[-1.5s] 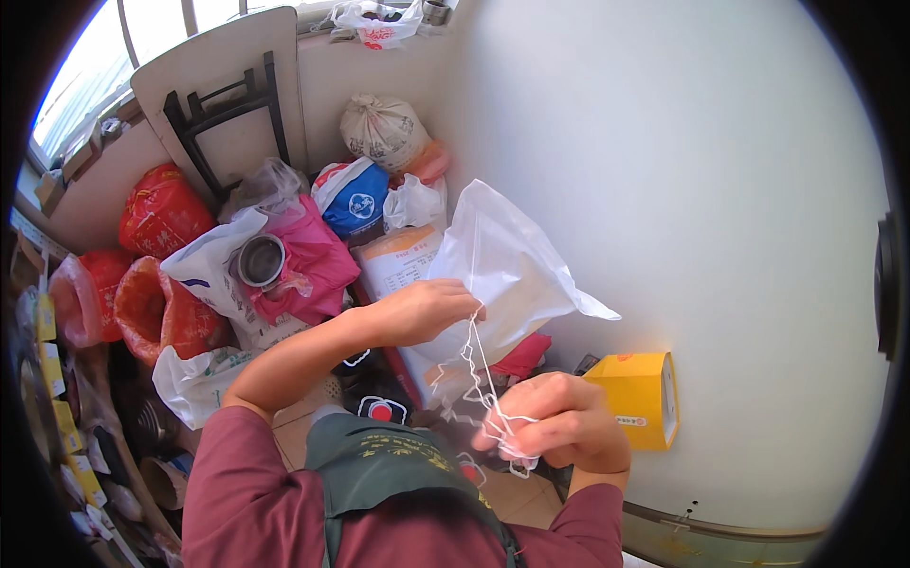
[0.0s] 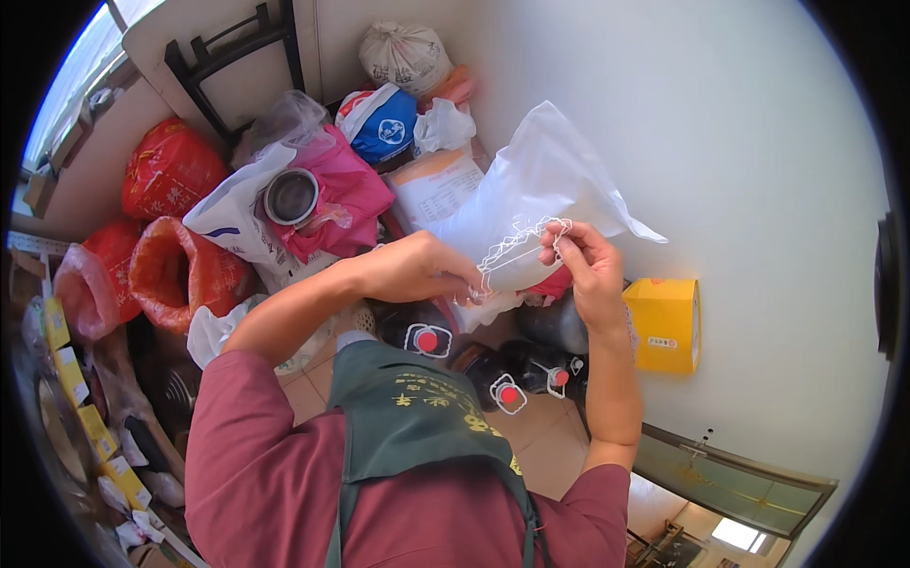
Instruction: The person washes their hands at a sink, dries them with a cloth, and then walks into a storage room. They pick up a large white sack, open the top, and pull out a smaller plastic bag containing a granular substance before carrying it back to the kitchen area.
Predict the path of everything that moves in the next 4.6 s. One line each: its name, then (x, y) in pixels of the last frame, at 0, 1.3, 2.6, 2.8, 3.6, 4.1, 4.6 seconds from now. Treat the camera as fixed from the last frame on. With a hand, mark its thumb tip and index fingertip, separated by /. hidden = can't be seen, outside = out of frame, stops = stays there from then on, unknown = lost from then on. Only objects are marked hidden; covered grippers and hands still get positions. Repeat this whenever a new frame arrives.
white sack with orange print: (537, 192) (537, 192) (522, 215) (517, 219) (510, 220) (519, 208) (520, 210)
white string: (515, 250) (534, 395) (356, 51) (323, 24) outside hidden hidden
left hand: (464, 296)/(472, 290) (533, 405)/(538, 382) (350, 53)/(355, 47) (320, 24)/(326, 21) outside outside (354, 110)/(369, 104)
right hand: (552, 248)/(544, 228) (542, 402)/(540, 383) (569, 159)/(582, 140) (570, 156)/(575, 151) (564, 177)/(568, 181) (560, 185)/(568, 177) (565, 187)/(566, 188)

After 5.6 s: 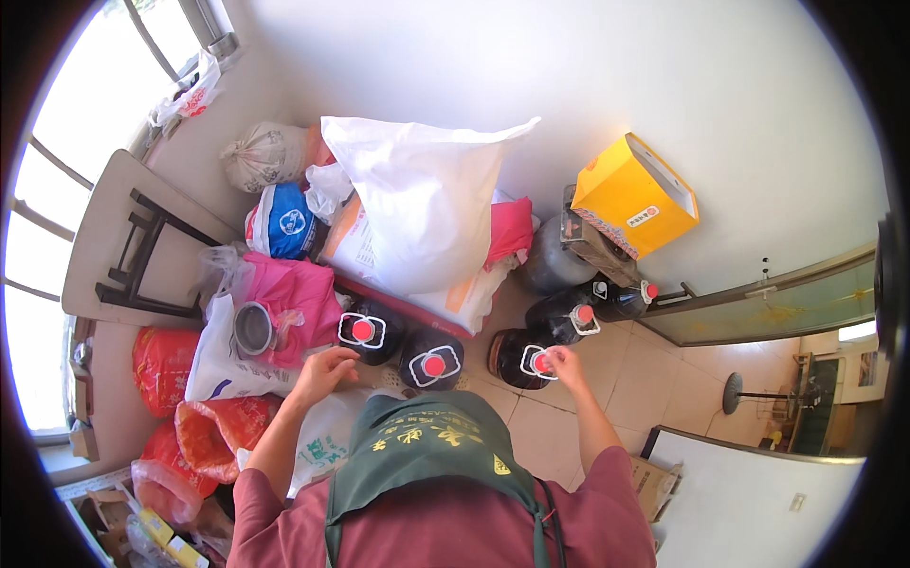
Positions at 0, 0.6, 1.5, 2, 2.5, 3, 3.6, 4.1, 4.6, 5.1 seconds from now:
white sack with orange print: (424, 202) (424, 202) (431, 188) (444, 201) (441, 203) (446, 243) (439, 262) (514, 442) (534, 515) (596, 522)
left hand: (351, 363)/(356, 358) (372, 354)/(372, 337) (450, 190)/(481, 214) (379, 221)/(348, 192) (366, 182)/(372, 176) (385, 243)/(387, 242) (394, 257)/(411, 279) (571, 389)/(559, 415) (572, 491)/(554, 497) (644, 493)/(629, 500)
right hand: (548, 351)/(547, 349) (522, 346)/(533, 326) (489, 170)/(483, 176) (514, 151)/(501, 162) (491, 176)/(488, 170) (506, 224)/(496, 229) (536, 260)/(528, 259) (609, 502)/(610, 480) (522, 559)/(520, 552) (609, 565)/(606, 560)

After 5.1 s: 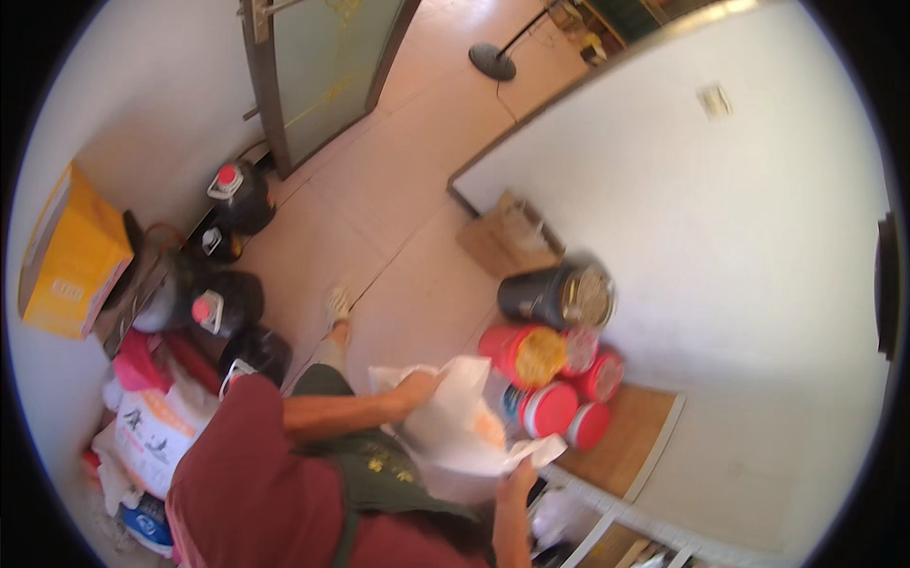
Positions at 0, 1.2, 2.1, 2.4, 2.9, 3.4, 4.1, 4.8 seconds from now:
white sack with orange print: (458, 423) (472, 57) (515, 27) (486, 1) outside outside (219, 1) (115, 59)
left hand: (442, 375)/(444, 393) (437, 22)/(443, 29) outside/(513, 9) outside outside outside (211, 7)/(220, 5) (106, 73)/(113, 69)
right hand: (526, 451)/(520, 445) (525, 58)/(513, 64) (566, 41)/(557, 42) (530, 5)/(522, 10) outside outside outside (110, 35)/(115, 39)

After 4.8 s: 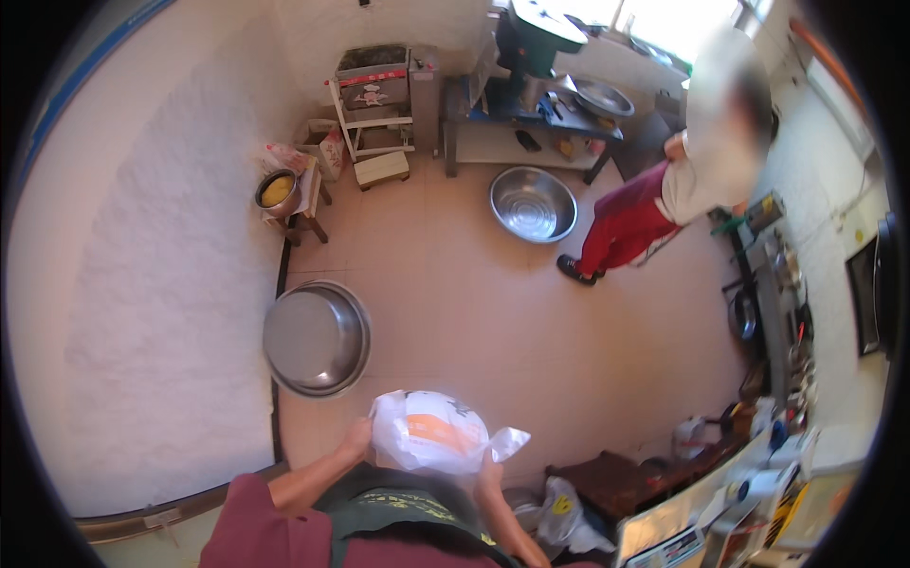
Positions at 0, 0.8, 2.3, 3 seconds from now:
white sack with orange print: (431, 433) (454, 211) (375, 102) (374, 102)
left hand: (373, 417)/(382, 427) (431, 166)/(437, 185) (338, 97)/(342, 100) (337, 107)/(334, 112)
right hand: (489, 447)/(478, 449) (514, 214)/(506, 219) (402, 86)/(407, 94) (436, 125)/(440, 139)

